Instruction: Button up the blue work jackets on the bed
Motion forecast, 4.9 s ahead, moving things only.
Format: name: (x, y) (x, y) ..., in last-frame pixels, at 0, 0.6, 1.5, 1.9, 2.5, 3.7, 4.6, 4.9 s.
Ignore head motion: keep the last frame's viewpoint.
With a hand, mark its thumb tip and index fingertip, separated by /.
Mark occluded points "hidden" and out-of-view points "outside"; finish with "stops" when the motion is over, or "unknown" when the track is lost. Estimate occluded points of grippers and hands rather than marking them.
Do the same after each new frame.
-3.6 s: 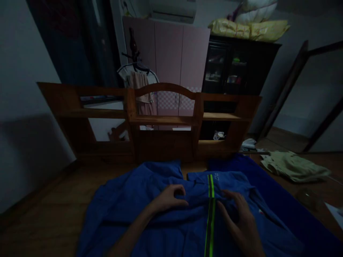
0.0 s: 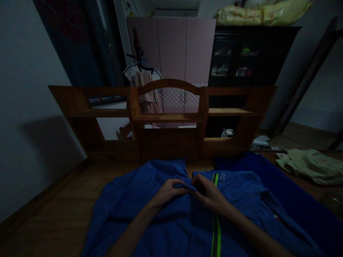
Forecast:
lighter blue work jacket: (186, 212) (187, 211) (186, 213) (187, 213) (186, 213) (190, 218) (190, 213) (191, 213)
left hand: (189, 191)/(190, 188) (190, 193)/(188, 189) (186, 189)/(188, 186) (188, 188)/(189, 187) (190, 192)/(190, 187) (181, 185)/(176, 178) (178, 186)/(179, 184) (177, 188)/(179, 184)
right hand: (194, 191)/(194, 187) (193, 192)/(193, 189) (193, 193)/(193, 189) (192, 191)/(191, 183) (194, 190)/(193, 187) (206, 181)/(205, 185) (198, 177)/(198, 169) (182, 188)/(182, 184)

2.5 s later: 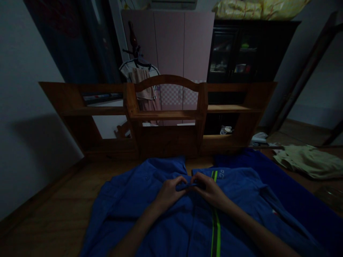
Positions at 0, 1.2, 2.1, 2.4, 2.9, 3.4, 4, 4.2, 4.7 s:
left hand: (190, 189)/(189, 185) (180, 183)/(175, 176) (177, 184)/(179, 182) (176, 186)/(178, 181) (177, 188)/(179, 185) (178, 183)/(179, 179) (178, 181)/(180, 178) (179, 183)/(181, 180) (174, 174)/(175, 175)
right hand: (193, 188)/(192, 184) (205, 178)/(204, 182) (198, 174)/(197, 166) (181, 186)/(181, 182) (183, 189)/(182, 185) (182, 186)/(183, 183) (183, 183)/(182, 178) (184, 182)/(183, 179) (184, 185)/(183, 186)

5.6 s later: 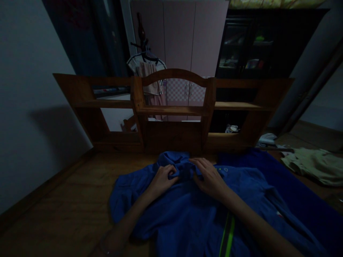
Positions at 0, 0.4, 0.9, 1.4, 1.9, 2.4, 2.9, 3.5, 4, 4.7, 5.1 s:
left hand: (179, 177)/(178, 176) (182, 179)/(182, 177) (184, 182)/(185, 180) (184, 183)/(185, 180) (184, 180)/(183, 179) (185, 180)/(185, 177) (185, 179)/(185, 178) (182, 176)/(184, 174) (183, 176)/(185, 174) (185, 179)/(188, 173) (180, 174)/(179, 163)
right hand: (197, 173)/(189, 161) (188, 179)/(187, 176) (188, 181)/(187, 178) (189, 182)/(188, 179) (189, 180)/(189, 177) (188, 178)/(189, 177) (189, 179)/(189, 177) (189, 180)/(189, 179) (189, 180)/(188, 172) (192, 175)/(190, 172) (204, 164)/(204, 161)

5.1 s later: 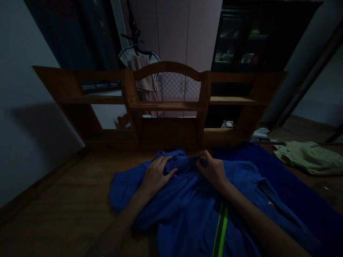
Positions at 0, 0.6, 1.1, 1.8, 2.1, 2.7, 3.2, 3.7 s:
left hand: (176, 170)/(174, 159) (172, 166)/(174, 162) (181, 173)/(183, 168) (181, 174)/(181, 172) (181, 173)/(181, 172) (182, 175)/(180, 171) (180, 174)/(177, 172) (182, 172)/(181, 166)
right hand: (199, 159)/(200, 156) (188, 171)/(182, 161) (186, 172)/(185, 169) (187, 176)/(184, 173) (186, 179)/(184, 174) (186, 174)/(186, 171) (186, 173)/(185, 169) (187, 175)/(184, 169)

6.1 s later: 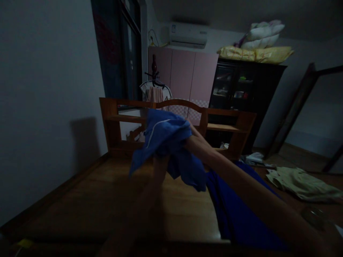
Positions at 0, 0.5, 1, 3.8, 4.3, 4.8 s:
lighter blue work jacket: (169, 143) (143, 153) (123, 160) stops
dark royal blue work jacket: (249, 207) (249, 207) (249, 207) (176, 193) (178, 191) (181, 185)
right hand: (179, 130)/(176, 125) (191, 171)/(190, 169) (211, 172)/(210, 174) (231, 197)/(230, 188) (235, 185)/(231, 179) (253, 194)/(250, 184)

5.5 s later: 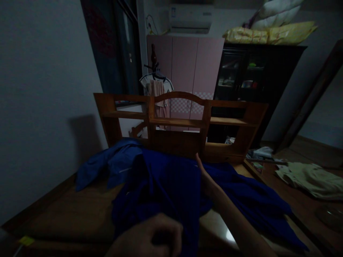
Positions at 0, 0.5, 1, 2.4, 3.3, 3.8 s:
dark royal blue work jacket: (180, 193) (184, 202) (194, 206) (194, 211) (197, 203) (197, 204)
left hand: (173, 249)/(170, 247) (153, 179)/(148, 171) (151, 151)/(141, 142) (148, 199)/(148, 195) (164, 201)/(168, 195) (170, 185)/(173, 184)
right hand: (193, 157)/(180, 164) (215, 218)/(214, 206) (265, 212)/(264, 199) (207, 185)/(202, 180) (178, 200)/(174, 190) (181, 191)/(178, 189)

